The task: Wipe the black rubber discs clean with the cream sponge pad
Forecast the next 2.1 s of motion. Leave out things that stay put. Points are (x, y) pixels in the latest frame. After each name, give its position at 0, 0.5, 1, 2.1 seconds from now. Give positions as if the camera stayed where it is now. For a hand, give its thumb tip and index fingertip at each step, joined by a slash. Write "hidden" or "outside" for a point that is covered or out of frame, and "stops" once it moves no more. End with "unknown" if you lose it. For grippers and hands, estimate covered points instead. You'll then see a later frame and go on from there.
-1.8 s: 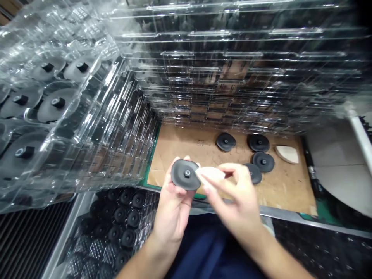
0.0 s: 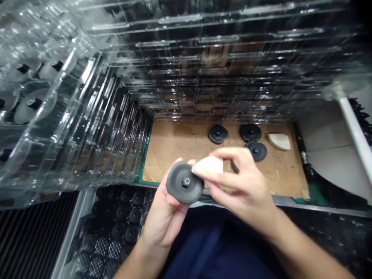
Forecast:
cream sponge pad: (208, 167) (213, 177) (211, 167) (235, 172)
left hand: (182, 189)/(175, 162) (179, 189)/(180, 161) (179, 188)/(180, 165) (187, 198)/(184, 165)
right hand: (206, 180)/(192, 176) (213, 183)/(199, 177) (209, 188)/(196, 180) (227, 178)/(221, 164)

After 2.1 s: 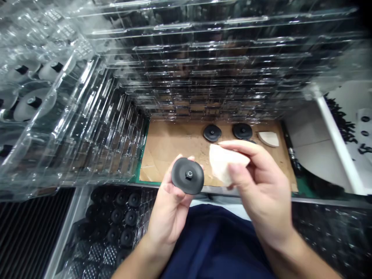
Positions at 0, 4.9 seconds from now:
black rubber disc: (188, 176) (194, 194)
cream sponge pad: (227, 163) (189, 172)
left hand: (183, 188)/(181, 160) (186, 197)/(199, 172)
right hand: (220, 168)/(214, 156) (201, 171)/(183, 174)

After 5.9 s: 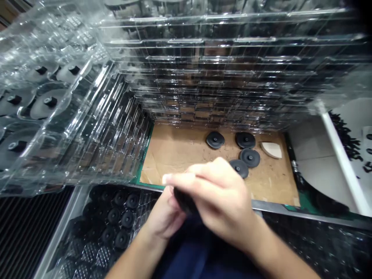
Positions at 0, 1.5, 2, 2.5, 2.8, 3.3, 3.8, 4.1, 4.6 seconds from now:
black rubber disc: (185, 201) (188, 200) (184, 198) (187, 199) (189, 200) (179, 227) outside outside outside
cream sponge pad: (169, 180) (178, 187) (210, 170) (193, 177) (179, 182) (199, 169) stops
left hand: (189, 194)/(196, 176) (182, 201)/(192, 175) (181, 207)/(189, 175) unknown
right hand: (198, 179)/(179, 179) (197, 185)/(180, 191) (208, 168)/(200, 166) (203, 201)/(180, 197) (203, 186)/(184, 184) (207, 172)/(202, 165) (245, 232)/(229, 220) (264, 274)/(245, 259) outside

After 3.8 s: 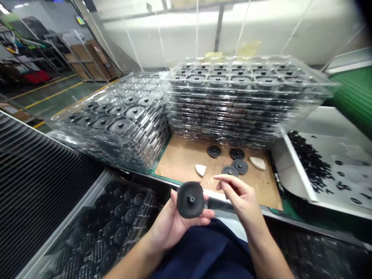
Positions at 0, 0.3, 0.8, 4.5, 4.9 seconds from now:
black rubber disc: (191, 200) (203, 210) (208, 191) hidden hidden
black rubber disc: hidden hidden hidden (256, 154) (219, 165)
left hand: (176, 191)/(199, 183) (205, 230)/(182, 180) (212, 211)/(196, 156) unknown
right hand: (221, 181)/(213, 179) (226, 194)/(218, 190) (215, 195)/(210, 186) (243, 164)/(258, 137) (206, 180)/(217, 149)

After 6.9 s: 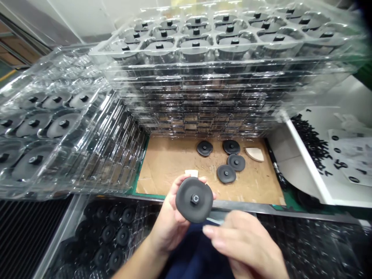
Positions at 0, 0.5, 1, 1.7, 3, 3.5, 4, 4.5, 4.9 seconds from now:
black rubber disc: (194, 200) (187, 204) (175, 188) (181, 194) (197, 219) (193, 200) (195, 192) (186, 190) (189, 194)
cream sponge pad: (192, 174) (192, 174) (189, 178) (186, 212) hidden hidden (228, 177) (219, 202) (225, 189)
left hand: (196, 214)/(189, 177) (185, 219)/(184, 181) (165, 186)/(171, 173) (191, 202)/(186, 174) (192, 208)/(202, 192) (183, 205)/(196, 181) (192, 209)/(193, 175) (191, 199)/(176, 173) (185, 216)/(182, 176)
right hand: (227, 250)/(212, 232) (235, 263)/(214, 254) (187, 176)/(188, 172) (188, 208)/(173, 202) (198, 199)/(177, 205) (213, 192)/(206, 188) (217, 181)/(215, 166) (217, 199)/(210, 192) (221, 199)/(213, 185)

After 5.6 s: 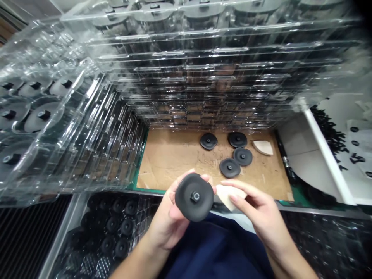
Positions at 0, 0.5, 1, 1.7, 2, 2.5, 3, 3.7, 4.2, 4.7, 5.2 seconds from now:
black rubber disc: (194, 198) (190, 194) (191, 205) (188, 222) (173, 233) (151, 243) (180, 184) (176, 179) (187, 183) (188, 191) (184, 187)
cream sponge pad: (230, 196) (199, 215) (198, 194) (228, 200) (206, 217) (197, 214) (202, 176) (178, 193) (191, 167) (195, 156) (211, 165)
left hand: (187, 211)/(193, 174) (194, 206)/(193, 172) (195, 208)/(200, 179) (175, 233)/(197, 195) (166, 256)/(179, 200) (135, 272)/(150, 210) (174, 193)/(176, 168) (180, 188)/(179, 162) (179, 188)/(187, 164) (177, 201)/(196, 174) (173, 193)/(192, 172)
right hand: (230, 191)/(223, 183) (196, 208)/(180, 203) (211, 206)/(189, 201) (230, 203)/(221, 190) (208, 223)/(191, 213) (198, 207)/(193, 202) (207, 177)/(197, 171) (177, 186)/(164, 185) (206, 178)/(191, 174) (205, 161)/(189, 161) (210, 172)/(197, 163)

